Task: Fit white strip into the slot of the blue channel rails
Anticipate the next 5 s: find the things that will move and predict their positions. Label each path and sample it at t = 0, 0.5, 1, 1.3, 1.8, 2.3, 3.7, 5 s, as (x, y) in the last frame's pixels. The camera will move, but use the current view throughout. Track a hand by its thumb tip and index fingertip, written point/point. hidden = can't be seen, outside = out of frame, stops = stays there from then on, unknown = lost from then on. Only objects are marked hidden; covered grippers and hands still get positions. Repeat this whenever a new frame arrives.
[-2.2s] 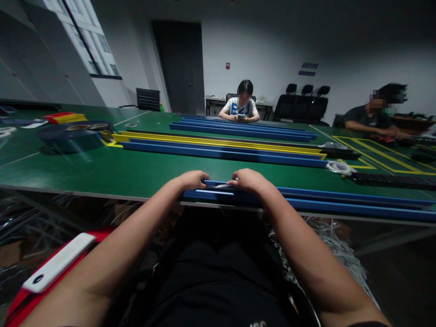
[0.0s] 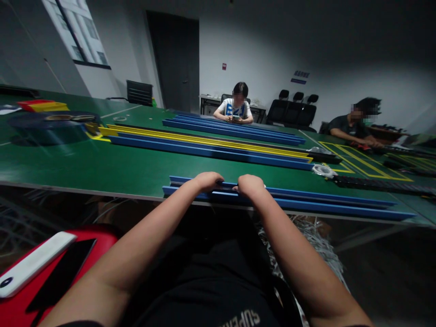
long blue channel rail: (281, 199) (256, 197) (258, 196) (257, 197) (258, 197) (259, 197) (265, 199) (257, 198)
roll of white strip: (258, 187) (252, 182) (264, 185) (264, 184) (262, 184) (262, 184) (263, 185) (273, 190)
left hand: (222, 188)/(222, 186) (197, 187)/(196, 186) (196, 187)/(197, 186) (197, 187)/(196, 186) (196, 188)/(198, 185) (196, 187)/(198, 184) (198, 188)/(202, 184) (223, 191)/(227, 184)
right hand: (233, 189)/(241, 186) (237, 184)/(245, 185) (239, 194)/(244, 189) (240, 194)/(243, 188) (239, 195)/(242, 189) (238, 195)/(244, 190) (238, 197)/(243, 190) (260, 194)/(269, 192)

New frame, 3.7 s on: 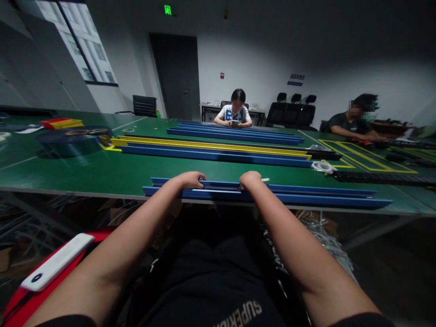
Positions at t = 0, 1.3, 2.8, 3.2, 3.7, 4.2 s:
long blue channel rail: (264, 194) (257, 194) (253, 194) (227, 194) (225, 192) (225, 191)
roll of white strip: (262, 182) (271, 185) (281, 193) (244, 187) (261, 185) (265, 185)
left hand: (202, 187)/(205, 184) (225, 188)/(228, 183) (241, 191)/(244, 187) (215, 190)/(215, 188) (206, 190)/(209, 185) (206, 190)/(209, 184)
right hand: (239, 194)/(244, 187) (259, 190)/(268, 188) (261, 187)/(260, 188) (232, 188)/(238, 186) (248, 192)/(258, 185) (249, 187)/(257, 190)

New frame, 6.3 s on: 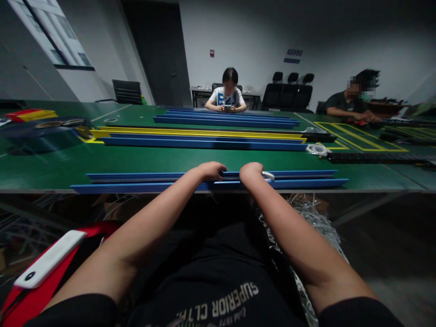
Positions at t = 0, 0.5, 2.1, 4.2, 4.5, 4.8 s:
long blue channel rail: (215, 182) (218, 181) (178, 181) (182, 180) stops
roll of white strip: (267, 175) (268, 176) hidden (255, 172) (255, 171) (249, 168)
left hand: (221, 179)/(226, 173) (230, 178)/(230, 176) (200, 176)/(202, 175) (212, 175)/(212, 172) stops

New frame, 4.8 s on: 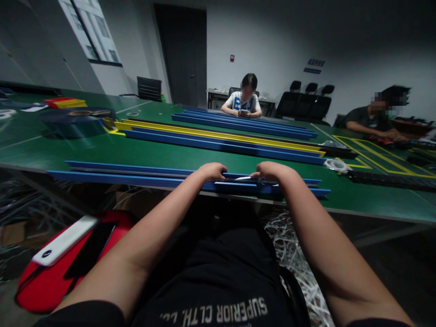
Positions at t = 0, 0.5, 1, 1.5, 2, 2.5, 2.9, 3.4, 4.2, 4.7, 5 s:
long blue channel rail: (197, 180) (195, 180) (196, 179) (194, 179) (193, 180) (196, 181) (192, 180) (192, 180) (168, 178) (162, 179) (162, 180)
roll of white strip: (266, 176) (278, 178) (280, 178) (281, 178) (289, 179) (290, 179) (289, 181) (286, 180) (251, 180) (274, 184) (276, 179)
left hand: (226, 180)/(226, 175) (225, 179)/(226, 175) (225, 179)/(226, 175) (225, 179)/(226, 174) (225, 179)/(226, 173) (229, 180)/(230, 174) (247, 182)/(246, 176) (245, 182)/(242, 179) (211, 181)/(214, 174) stops
right hand: (252, 178)/(259, 177) (261, 183)/(274, 180) (261, 185)/(269, 180) (261, 184)/(270, 181) (261, 185)/(269, 179) (261, 184)/(268, 179) (264, 183)/(268, 180) (267, 179)/(266, 179) (237, 183)/(243, 179) (261, 186)/(268, 183) (260, 188)/(266, 183)

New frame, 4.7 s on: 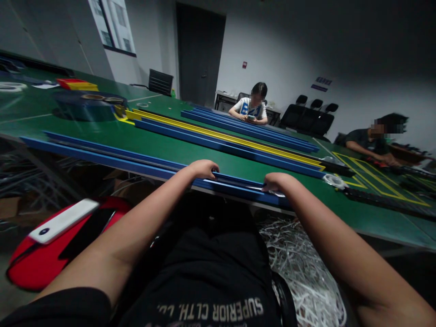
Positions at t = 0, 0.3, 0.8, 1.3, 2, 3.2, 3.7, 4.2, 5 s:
long blue channel rail: (170, 172) (169, 173) (173, 172) (173, 170) (153, 167) (148, 168) (150, 167) (150, 165) (138, 164)
roll of white strip: (277, 191) (279, 186) (285, 190) (281, 188) (275, 187) (287, 191) (283, 191) (284, 192) (257, 184)
left hand: (217, 180)/(219, 174) (217, 179)/(219, 174) (217, 179)/(219, 174) (240, 186)/(243, 181) (240, 184)/(239, 182) (219, 179)/(218, 176) (226, 181)/(230, 176) (248, 187)/(251, 183) (226, 181)/(229, 180)

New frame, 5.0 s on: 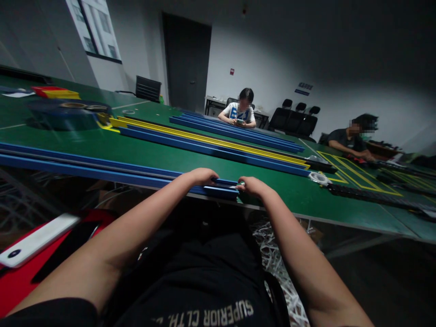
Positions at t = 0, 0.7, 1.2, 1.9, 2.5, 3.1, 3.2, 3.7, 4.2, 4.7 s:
roll of white strip: (245, 186) (247, 183) (247, 183) (247, 183) (247, 184) (250, 185) (251, 185) (260, 183) (265, 182) (265, 182)
right hand: (236, 188)/(239, 183) (238, 189)/(238, 185) (237, 188)/(238, 183) (236, 188)/(238, 184) (237, 188)/(238, 186) (240, 186)/(240, 183) (242, 185)/(242, 181) (251, 181)/(255, 174) (256, 180)/(259, 175) (256, 181)/(258, 177)

